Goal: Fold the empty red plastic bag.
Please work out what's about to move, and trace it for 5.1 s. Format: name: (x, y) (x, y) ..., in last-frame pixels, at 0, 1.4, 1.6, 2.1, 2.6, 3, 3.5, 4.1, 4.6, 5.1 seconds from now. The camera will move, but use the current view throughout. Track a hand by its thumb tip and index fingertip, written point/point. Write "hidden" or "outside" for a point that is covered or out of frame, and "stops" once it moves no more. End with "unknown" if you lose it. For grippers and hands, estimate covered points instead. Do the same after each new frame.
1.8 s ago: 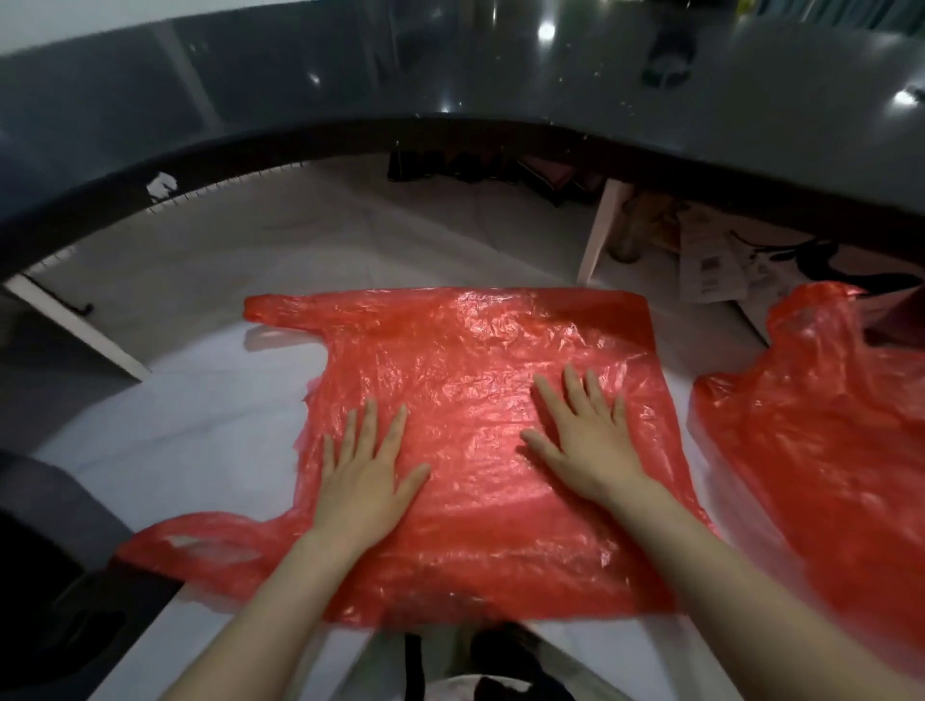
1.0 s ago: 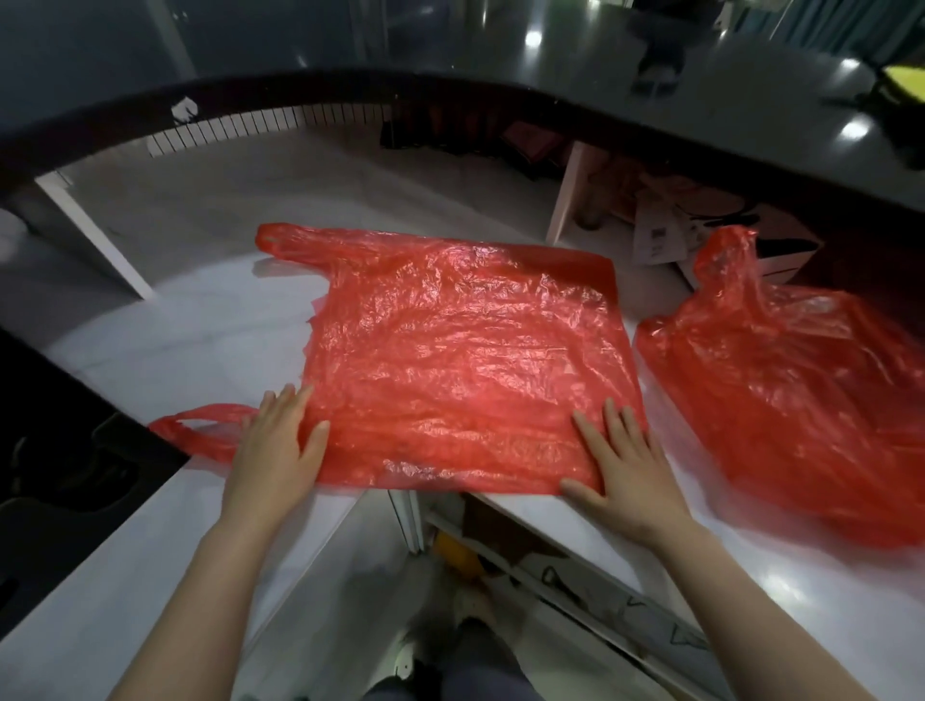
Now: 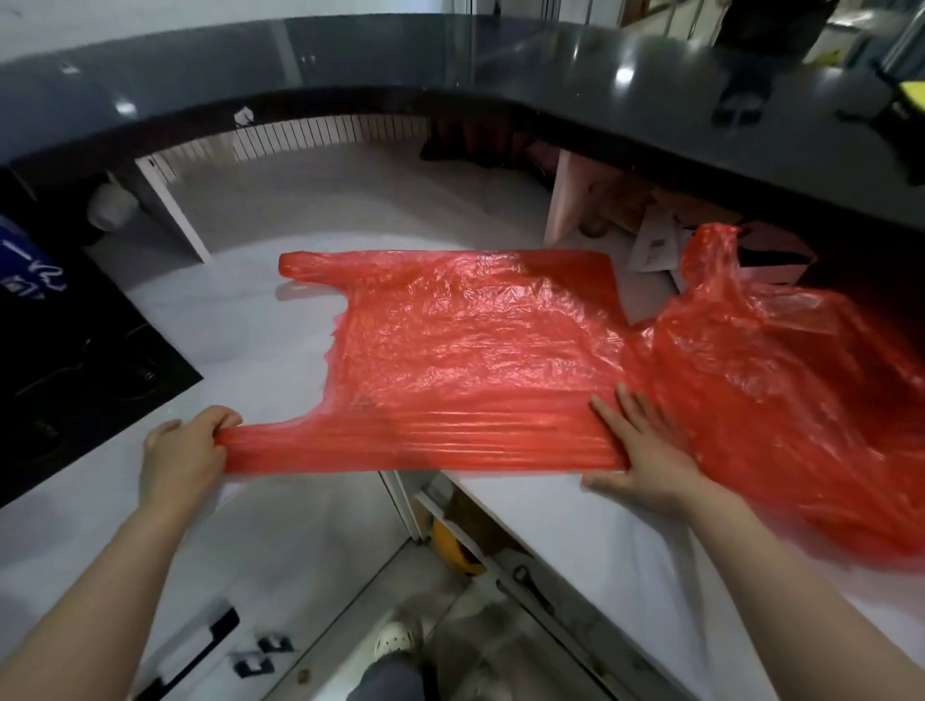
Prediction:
red plastic bag: (474, 361) (455, 364) (457, 380) (451, 383) (446, 380) (438, 367) (432, 376) (446, 376) (433, 366) (434, 369)
left hand: (211, 453)/(238, 430) (215, 425)/(230, 407) (201, 422)/(186, 376) (319, 431)/(291, 379) (308, 382)/(306, 374) (282, 371)/(273, 339) (306, 363)/(266, 311) (392, 356)/(389, 315) (394, 351)/(391, 310) (395, 359)/(390, 310)
right hand: (578, 480)/(593, 392) (637, 411)/(631, 417) (639, 392)/(630, 396) (653, 374)/(642, 379) (626, 407)/(624, 444) (619, 373)/(608, 376) (580, 385)/(594, 345) (580, 385)/(574, 365) (494, 354)/(508, 313) (492, 360)/(528, 327)

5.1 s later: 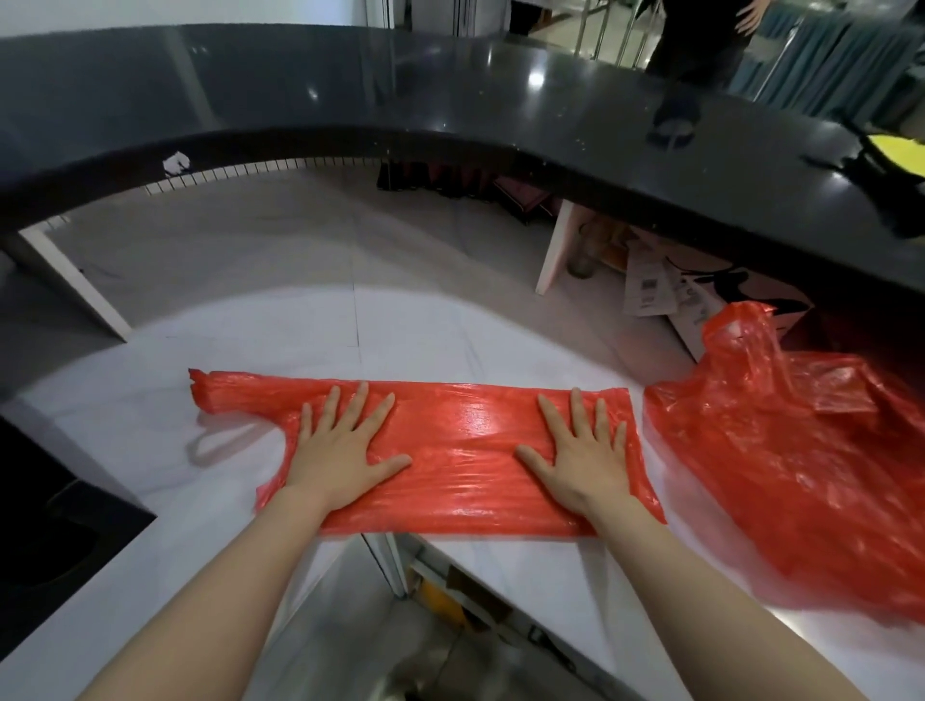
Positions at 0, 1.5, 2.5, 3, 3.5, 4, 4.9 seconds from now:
red plastic bag: (451, 457) (459, 439) (472, 428) (474, 426) (486, 424) (474, 439) (473, 428)
left hand: (408, 457)/(388, 389) (485, 533)/(459, 459) (456, 584)/(480, 536) (429, 551)/(455, 532) (407, 526)/(423, 544) (408, 528)/(417, 553) (541, 569)/(521, 496)
right hand: (518, 442)/(544, 393) (526, 486)/(564, 446) (571, 533)/(565, 490) (583, 553)/(559, 535) (555, 495)/(542, 489) (560, 494)/(553, 496) (511, 522)/(504, 469)

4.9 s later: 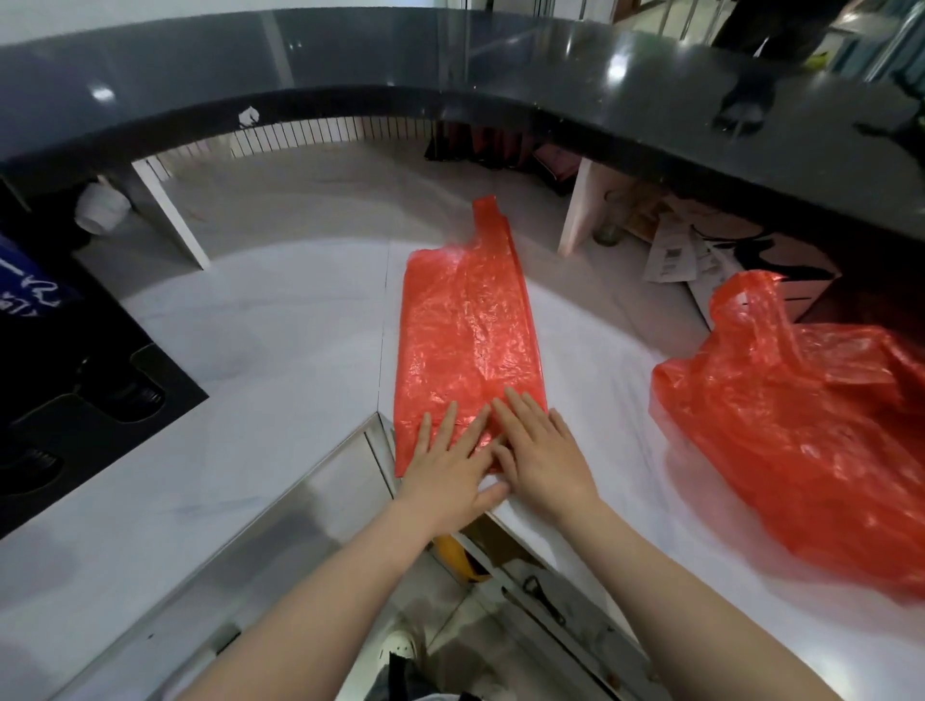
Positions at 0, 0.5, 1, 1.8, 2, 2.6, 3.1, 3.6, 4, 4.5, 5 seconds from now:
red plastic bag: (468, 354) (459, 355) (468, 349) (473, 360) (469, 355) (477, 363) (462, 370) (470, 373) (457, 378) (454, 376) (462, 394)
left hand: (513, 480)/(507, 423) (420, 472)/(435, 414) (393, 417)/(400, 408) (477, 455)/(483, 400) (481, 463)/(474, 403) (459, 472)/(442, 405) (389, 428)/(393, 418) (437, 437)/(391, 357) (485, 461)/(476, 397) (486, 457)/(462, 394) (410, 520)/(414, 441)
right hand: (492, 438)/(493, 395) (473, 470)/(505, 390) (526, 425)/(517, 434) (527, 422)/(534, 389) (490, 443)/(492, 389) (505, 451)/(503, 396) (532, 421)/(527, 417) (522, 421)/(525, 386) (519, 423)/(526, 387) (479, 449)/(484, 392) (516, 461)/(497, 403)

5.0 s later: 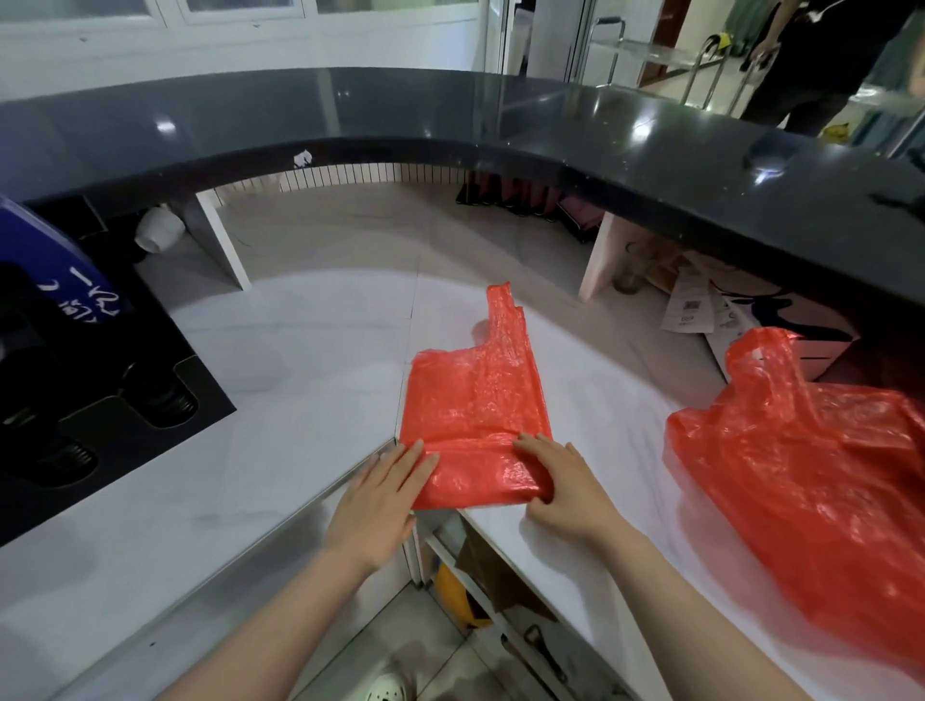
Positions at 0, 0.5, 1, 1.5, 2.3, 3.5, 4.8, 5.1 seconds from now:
red plastic bag: (477, 426) (478, 415) (487, 431) (487, 423) (503, 425) (505, 442) stops
left hand: (417, 549)/(426, 469) (402, 460)/(411, 453) (418, 456)/(416, 414) (500, 487)/(493, 431) (423, 449)/(435, 440) (495, 491)/(502, 431) (433, 434)/(429, 383) (505, 479)/(512, 426)
right hand: (527, 498)/(511, 438) (531, 471)/(529, 461) (536, 459)/(551, 425) (501, 477)/(506, 426) (545, 469)/(555, 429) (510, 459)/(521, 414) (556, 449)/(567, 425) (550, 447)/(563, 423)

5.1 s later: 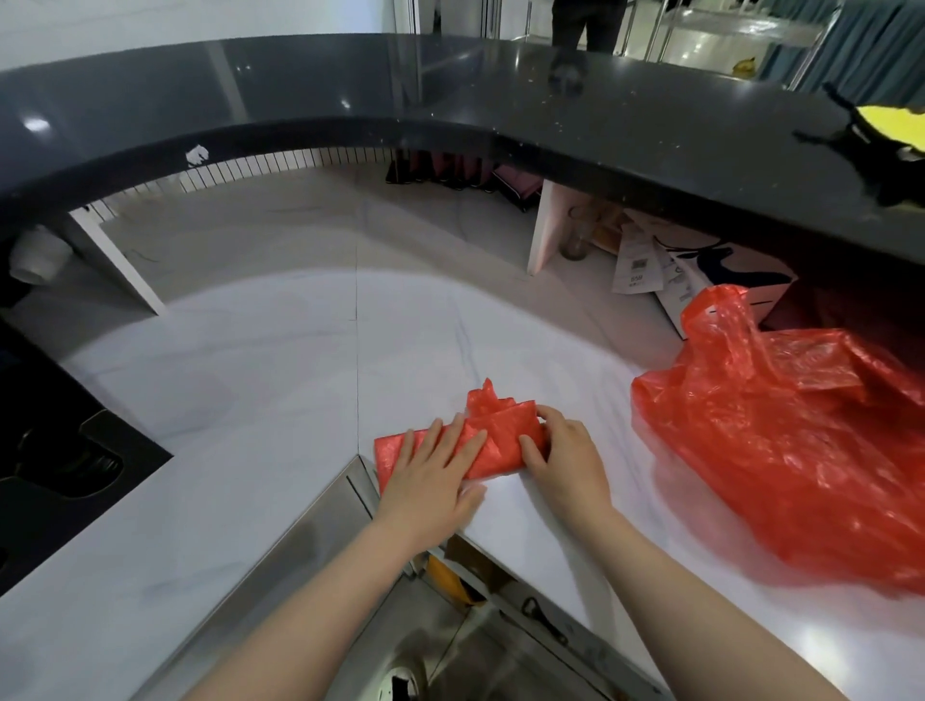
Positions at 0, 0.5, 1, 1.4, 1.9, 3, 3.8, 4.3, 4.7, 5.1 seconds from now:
red plastic bag: (470, 441) (470, 440) (473, 440) (483, 413) (467, 403) (443, 385) (437, 377) stops
red plastic bag: (788, 434) (788, 434) (788, 434) (788, 434) (788, 434) (788, 434) (846, 427) (826, 363) (827, 374) (678, 376)
left hand: (482, 478)/(481, 421) (481, 475)/(475, 414) (470, 461)/(466, 411) (454, 434)/(448, 393) (471, 429)/(473, 377) (547, 418)/(543, 343) (672, 473)/(672, 379) (727, 411)/(674, 375) (656, 390)/(669, 405) (555, 354)/(566, 376)
right hand: (522, 435)/(531, 407) (504, 438)/(498, 401) (506, 471)/(502, 412) (508, 408)/(518, 428) (508, 390)/(533, 356) (626, 417)/(618, 389) (848, 468)/(841, 480) outside outside (838, 571)/(870, 491)

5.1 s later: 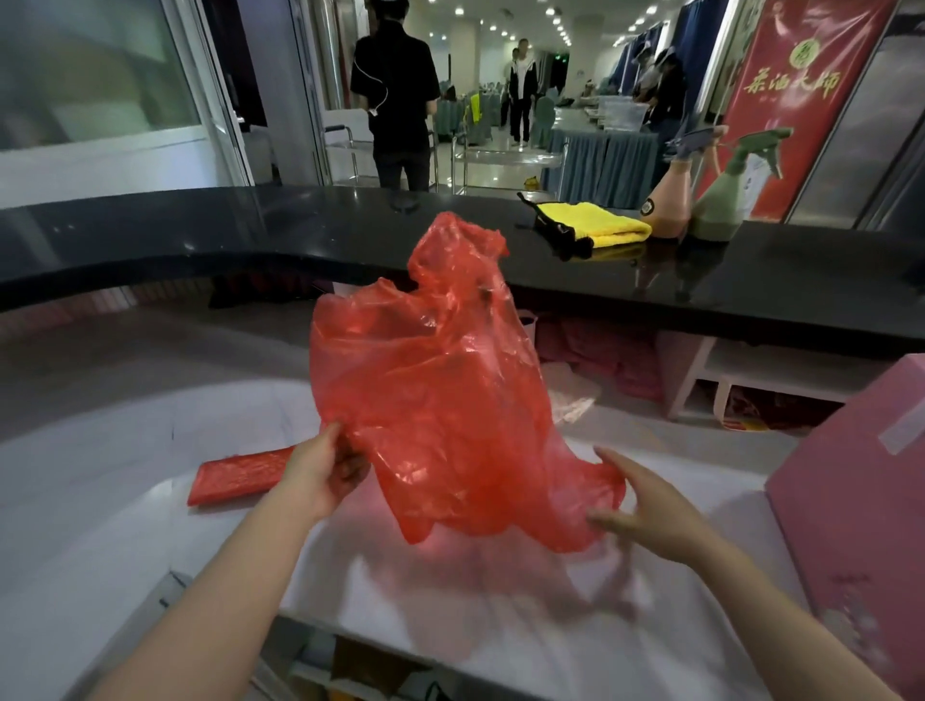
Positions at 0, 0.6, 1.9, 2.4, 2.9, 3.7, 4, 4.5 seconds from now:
red plastic bag: (448, 405) (417, 412) (489, 415) (473, 442) (410, 476) (424, 473) (432, 488) (430, 489)
left hand: (345, 413)/(355, 428) (416, 550)/(383, 489) (329, 474)/(322, 450) (310, 513)/(319, 477) (190, 539)/(214, 501) (218, 544)/(229, 536) (257, 563)/(260, 535) (261, 491)/(275, 477)
right hand: (585, 518)/(595, 451) (570, 488)/(557, 487) (673, 521)/(664, 483) (668, 540)/(670, 505) (685, 594)/(689, 567) (693, 601)/(697, 586) (688, 619)/(726, 568) (604, 542)/(593, 524)

